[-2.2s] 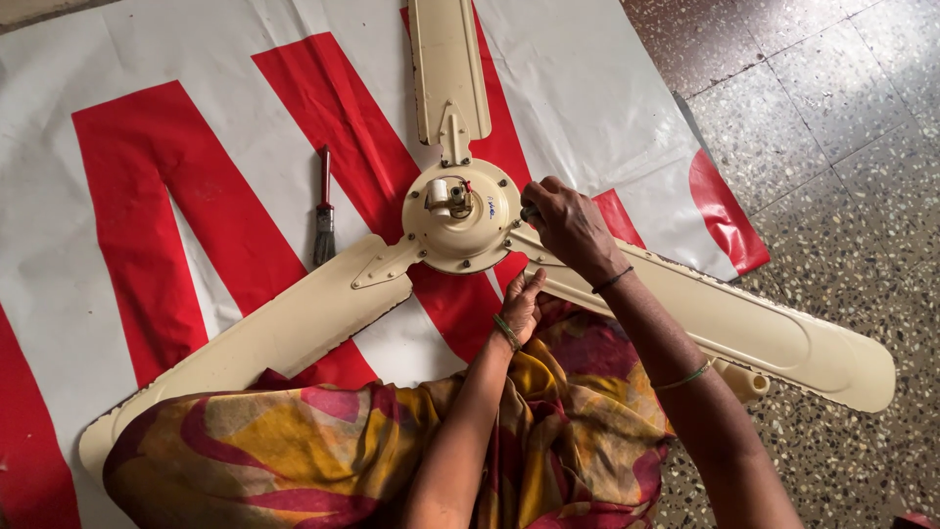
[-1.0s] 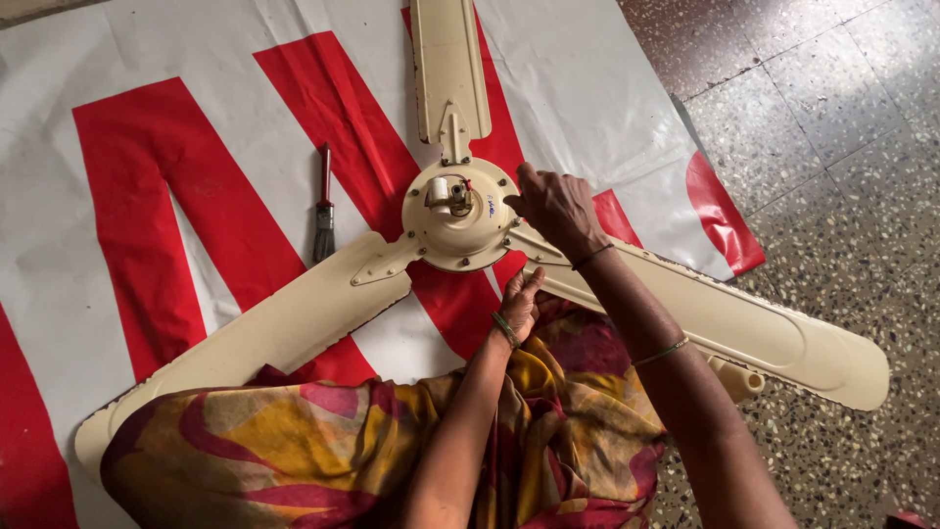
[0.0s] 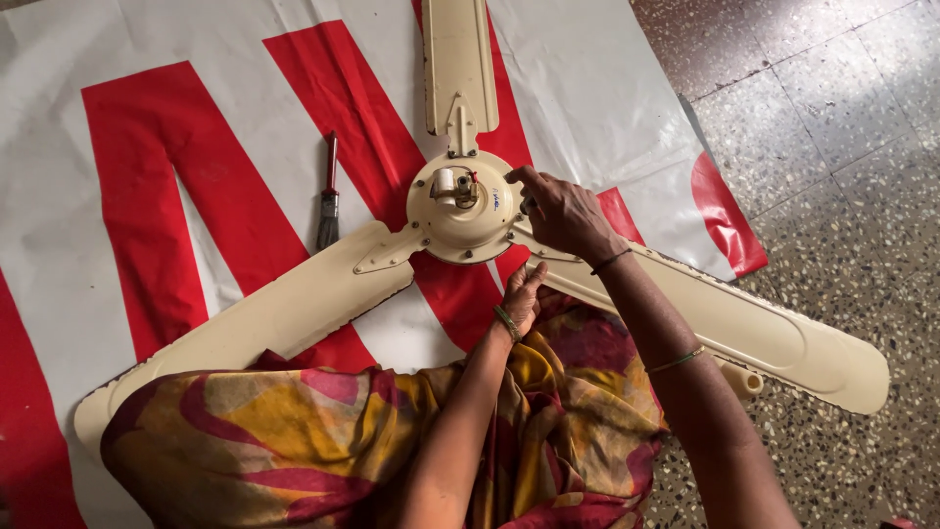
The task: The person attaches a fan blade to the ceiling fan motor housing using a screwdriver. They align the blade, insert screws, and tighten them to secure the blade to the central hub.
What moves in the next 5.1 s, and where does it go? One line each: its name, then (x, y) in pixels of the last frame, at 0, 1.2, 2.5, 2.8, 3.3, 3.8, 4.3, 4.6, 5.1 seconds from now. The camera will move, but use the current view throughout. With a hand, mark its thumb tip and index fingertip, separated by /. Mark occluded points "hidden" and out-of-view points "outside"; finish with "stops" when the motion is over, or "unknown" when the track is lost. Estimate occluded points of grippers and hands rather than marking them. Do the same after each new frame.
black-handled screwdriver: (527, 204) (524, 198) (511, 206) (514, 200) (509, 216) stops
right hand: (533, 202)/(515, 175) (515, 200)/(530, 174) (508, 204)/(506, 189) (511, 204)/(520, 186) (502, 226)/(511, 207) (501, 229)/(511, 208) (490, 217)/(523, 204) (492, 221)/(493, 201) (492, 221)/(508, 202)

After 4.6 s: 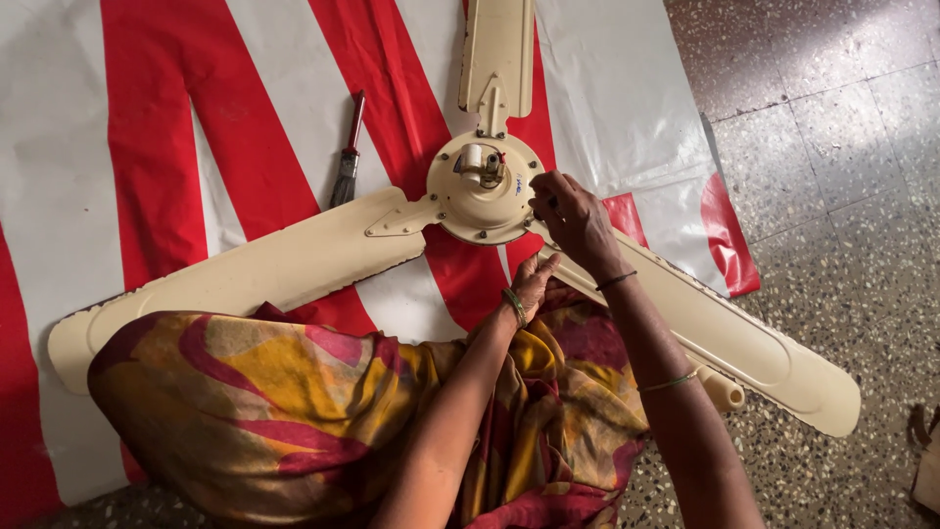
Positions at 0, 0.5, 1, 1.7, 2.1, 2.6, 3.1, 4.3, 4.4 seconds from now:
right hand: (532, 203)/(536, 183) (530, 203)/(550, 187) (532, 205)/(537, 178) (531, 208)/(531, 174) (531, 203)/(542, 184) (521, 204)/(537, 177) (549, 208)/(548, 174) (522, 198)/(552, 187) (522, 196)/(556, 191)

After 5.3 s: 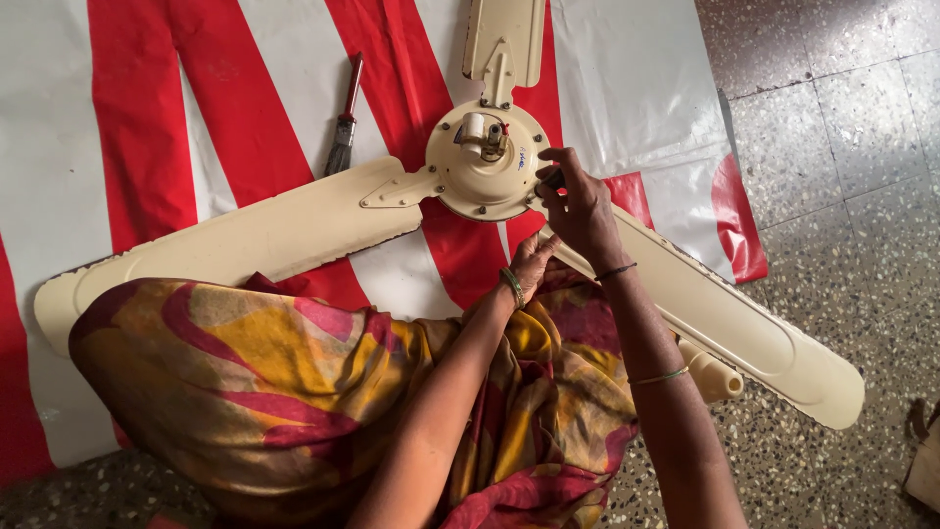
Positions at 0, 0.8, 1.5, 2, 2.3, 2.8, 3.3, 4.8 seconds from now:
black-handled screwdriver: (552, 181) (554, 177) (546, 179) (553, 179) (553, 189) (585, 164) (569, 165) (599, 207)
left hand: (556, 234)/(561, 240) (555, 235)/(558, 240) (554, 234)/(558, 241) (553, 234)/(557, 241) (537, 252)/(541, 253) (352, 233)/(326, 196) (346, 219)/(316, 189) (362, 252)/(308, 196)
right hand: (542, 187)/(547, 159) (539, 182)/(556, 144) (532, 192)/(550, 171) (528, 179)/(561, 165) (531, 189)/(562, 158) (567, 163)/(594, 138) (555, 163)/(574, 135) (568, 272)/(579, 184)

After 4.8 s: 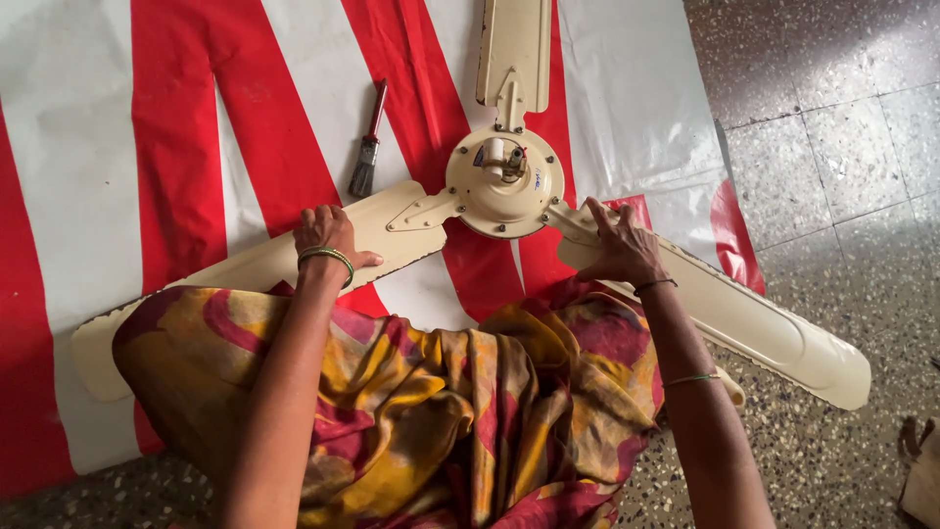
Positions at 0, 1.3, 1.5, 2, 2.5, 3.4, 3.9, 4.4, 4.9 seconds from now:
black-handled screwdriver: (611, 220) (601, 217) (604, 220) (613, 229) (610, 184) (592, 181) (590, 182) (577, 185) (582, 183)
left hand: (381, 262)/(329, 207) (357, 237)/(340, 223) (358, 246)/(341, 234) (401, 224)/(381, 198) (406, 236)/(384, 195) stops
right hand: (581, 283)/(591, 198) (572, 278)/(586, 196) (577, 275)/(587, 200) (594, 232)/(607, 201) (590, 181)/(604, 176) (574, 175)/(587, 174) (572, 176)/(586, 171) (577, 191)/(575, 164) (571, 178)/(592, 178)

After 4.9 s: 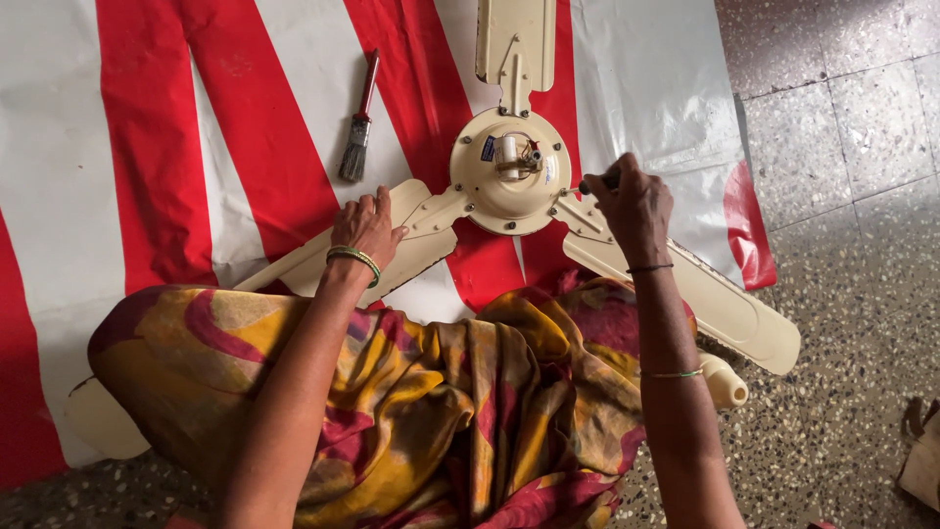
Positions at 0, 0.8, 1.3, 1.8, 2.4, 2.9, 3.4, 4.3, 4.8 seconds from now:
black-handled screwdriver: (598, 184) (602, 190) (602, 187) (591, 207) (584, 208) (588, 203) (587, 208) (603, 191) (597, 190)
right hand: (586, 178)/(608, 178) (587, 190)/(607, 188) (593, 184)/(605, 170) (577, 205)/(590, 193) (579, 213)/(585, 195) (576, 203)/(600, 202) (578, 215)/(592, 194) (603, 197)/(611, 179) (596, 197)/(606, 180)

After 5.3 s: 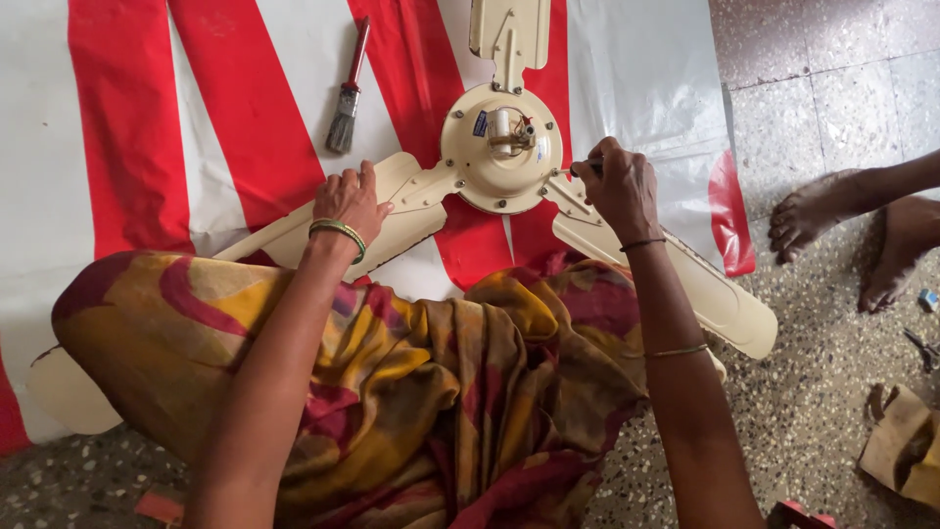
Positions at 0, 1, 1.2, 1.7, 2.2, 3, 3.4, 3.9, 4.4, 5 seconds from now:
black-handled screwdriver: (586, 168) (590, 183) (583, 185) (579, 185) (578, 184) (579, 181) (592, 171) (584, 169) (587, 167) (778, 350)
right hand: (578, 165)/(592, 165) (589, 191)/(597, 172) (583, 196)/(589, 176) (578, 193)/(585, 175) (583, 192)/(585, 175) (571, 173)/(586, 175) (579, 167)/(597, 165) (588, 170)/(587, 156) (578, 160)/(595, 169) (777, 326)/(781, 356)

